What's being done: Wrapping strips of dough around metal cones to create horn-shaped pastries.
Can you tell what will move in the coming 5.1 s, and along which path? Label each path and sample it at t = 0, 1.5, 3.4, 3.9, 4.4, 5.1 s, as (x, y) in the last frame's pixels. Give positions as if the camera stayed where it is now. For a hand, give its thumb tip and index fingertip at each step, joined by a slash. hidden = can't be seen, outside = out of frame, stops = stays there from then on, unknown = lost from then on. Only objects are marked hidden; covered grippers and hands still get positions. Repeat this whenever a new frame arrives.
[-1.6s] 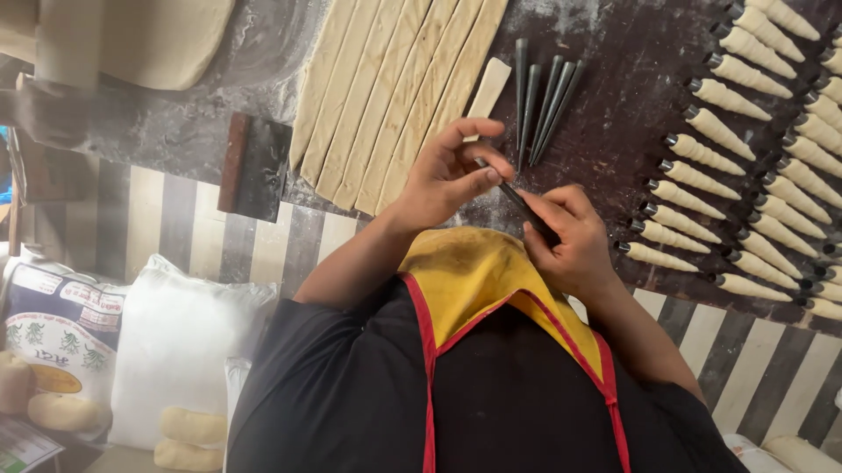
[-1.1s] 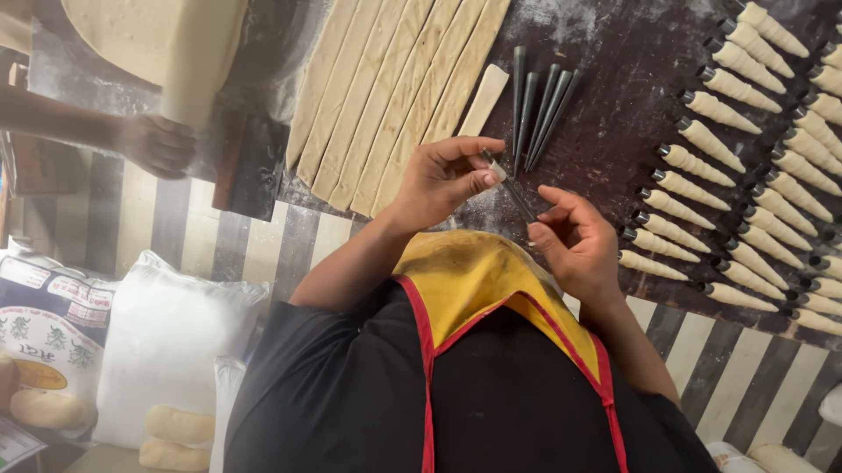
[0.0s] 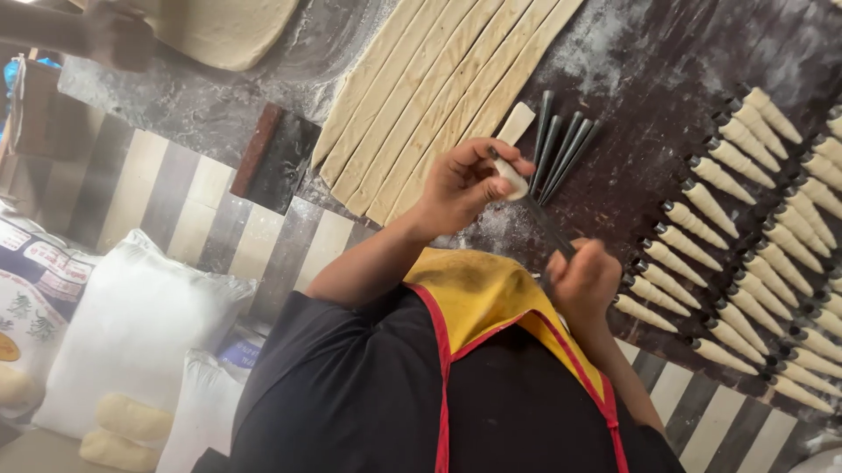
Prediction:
metal cone mold: (539, 213) (549, 217) (533, 186) (530, 180) (534, 175) (558, 214)
dough strip: (510, 179) (529, 197) (539, 192) (533, 186) (536, 179) (561, 208)
left hand: (505, 182)/(512, 153) (531, 226)/(542, 183) (544, 236)/(555, 167) (541, 241)/(553, 171) (543, 238)/(551, 167) (542, 243)/(558, 191)
right hand: (580, 240)/(572, 257) (571, 244)/(578, 249) (582, 234)/(572, 249) (571, 236)/(571, 230) (565, 246)/(555, 235) (549, 256)/(566, 197)

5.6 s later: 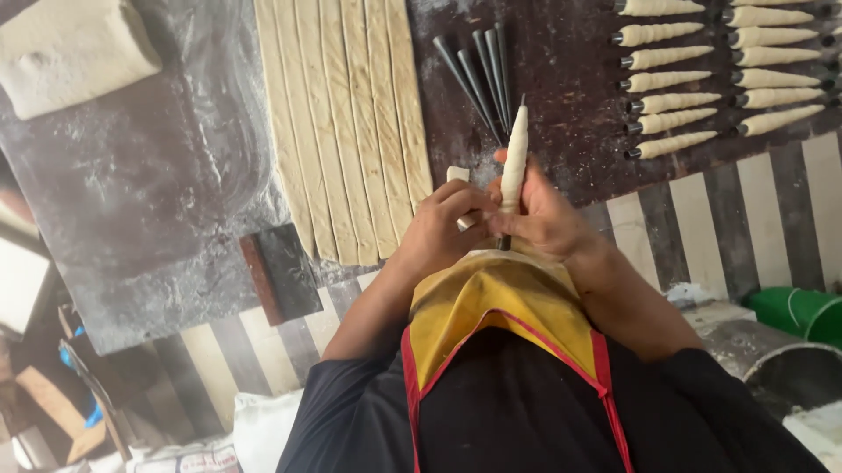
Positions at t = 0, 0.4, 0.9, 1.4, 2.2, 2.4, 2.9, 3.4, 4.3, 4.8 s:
metal cone mold: (514, 168) (516, 185) (584, 126) (566, 126) (647, 13) outside outside outside outside outside
dough strip: (514, 163) (516, 181) (587, 122) (566, 126) (647, 13) outside outside outside outside outside
metal cone mold: hidden hidden hidden hidden hidden hidden hidden hidden (461, 19) (484, 28)
dough strip: (458, 177) (458, 177) (458, 177) (458, 177) (458, 177) (458, 177) (458, 177) (449, 169) (433, 154) (447, 179)
left hand: (493, 232)/(493, 207) (491, 209)/(488, 200) (535, 178)/(510, 140) (522, 160)/(522, 148) (522, 142)/(507, 115) (524, 129)/(509, 102) outside outside (437, 169)/(419, 141) (438, 178)/(443, 161)
right hand: (498, 221)/(493, 156) (507, 204)/(502, 156) (547, 151)/(558, 96) (547, 159)/(538, 106) (552, 117)/(557, 57) (544, 91)/(563, 43) (546, 23)/outside (557, 34)/(558, 26) (454, 69)/(449, 54) (476, 79)/(463, 53)

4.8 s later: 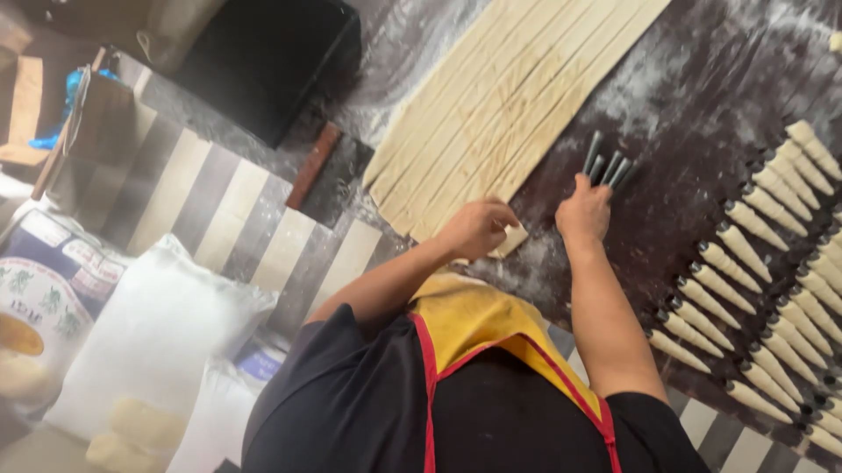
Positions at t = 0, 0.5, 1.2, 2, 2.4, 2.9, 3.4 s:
metal cone mold: (608, 173) (606, 198) (592, 252) (579, 285) (594, 281) (587, 267) (589, 272)
dough strip: (509, 239) (529, 250) (549, 254) (521, 241) (558, 252) (544, 227) (562, 242)
left hand: (499, 234)/(513, 226) (536, 262)/(541, 250) (550, 261)/(554, 251) (551, 248)/(549, 179) (557, 258)/(574, 233) (544, 227)/(553, 208) (553, 254)/(574, 229)
right hand: (573, 198)/(580, 175) (582, 221)/(583, 216) (589, 257)/(580, 263) (578, 288)/(585, 266) (586, 298)/(604, 279) (620, 318)/(637, 303) (613, 308)/(610, 311)

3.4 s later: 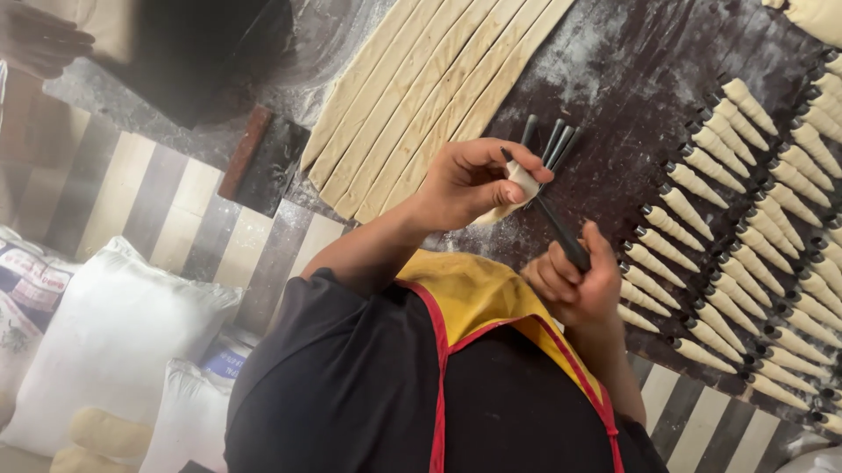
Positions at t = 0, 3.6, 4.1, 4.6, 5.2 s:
metal cone mold: (547, 213) (513, 205) (524, 200) (512, 201) (522, 205)
dough strip: (521, 184) (513, 204) (526, 202) (515, 205) (523, 208)
left hand: (512, 192)/(532, 165) (534, 245)/(550, 192) (541, 245)/(556, 187) (535, 249)/(548, 184) (535, 254)/(549, 184)
right hand: (571, 248)/(568, 255) (554, 251)/(540, 244) (593, 244)/(543, 220) (581, 235)/(532, 236) (583, 243)/(540, 266)

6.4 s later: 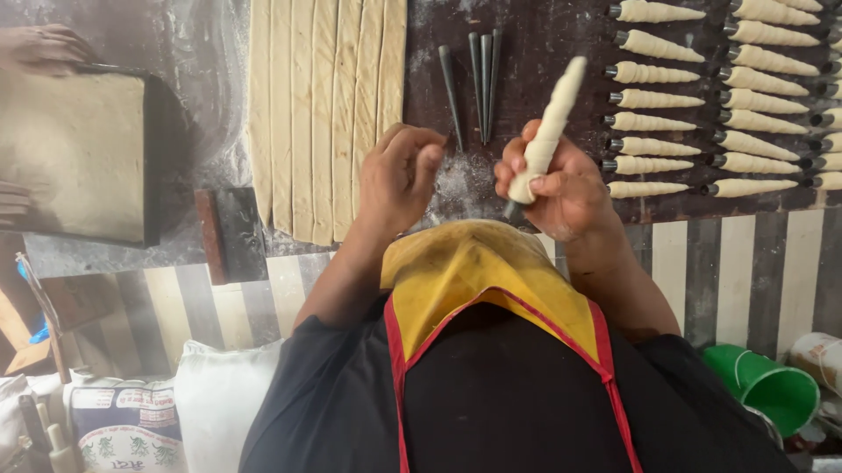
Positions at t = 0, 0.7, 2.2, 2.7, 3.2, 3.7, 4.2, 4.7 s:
metal cone mold: (547, 134) (531, 132) hidden outside outside outside stops
dough strip: (549, 131) (531, 132) hidden outside outside outside stops
metal cone mold: (493, 81) (493, 81) (493, 81) (493, 81) (519, 87) (542, 92) (544, 106) (553, 92)
left hand: (449, 156)/(445, 144) (493, 178)/(492, 167) unknown
right hand: (534, 186)/(525, 135) (532, 165)/(510, 130) (555, 32)/(553, 35) (553, 38)/(560, 32) (550, 40)/(556, 39) (544, 64)/(555, 40) (543, 52)/(561, 41) (594, 85)/(586, 71)

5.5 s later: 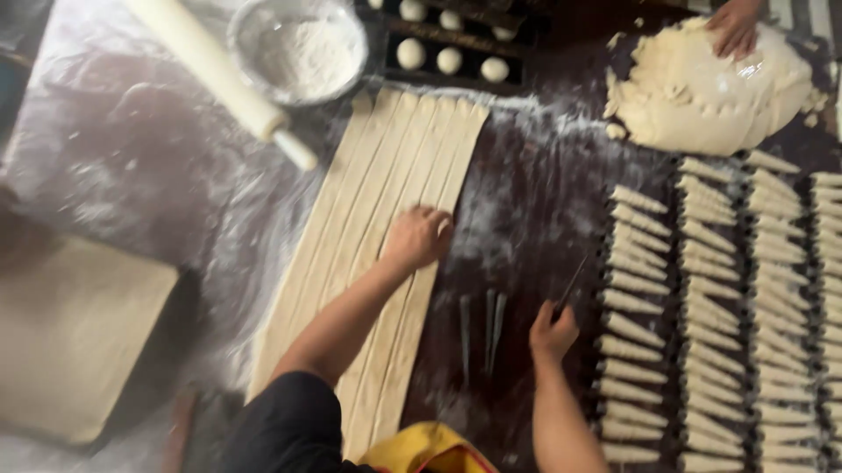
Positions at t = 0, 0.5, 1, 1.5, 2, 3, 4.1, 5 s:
metal cone mold: (570, 289) (556, 272) (550, 285) (541, 311) (514, 378) outside outside outside
dough strip: (430, 269) (419, 240) (401, 295) outside (362, 408) (365, 392) (374, 385) (378, 408)
left hand: (447, 229)/(447, 222) (480, 103)/(471, 93) (390, 375)/(395, 372) outside outside outside/(323, 432) outside/(365, 458) outside/(344, 454)
right hand: (549, 299)/(549, 313) (540, 288)/(540, 296) (532, 291)/(536, 301) (521, 320)/(524, 317) (505, 384)/(503, 390) outside outside outside

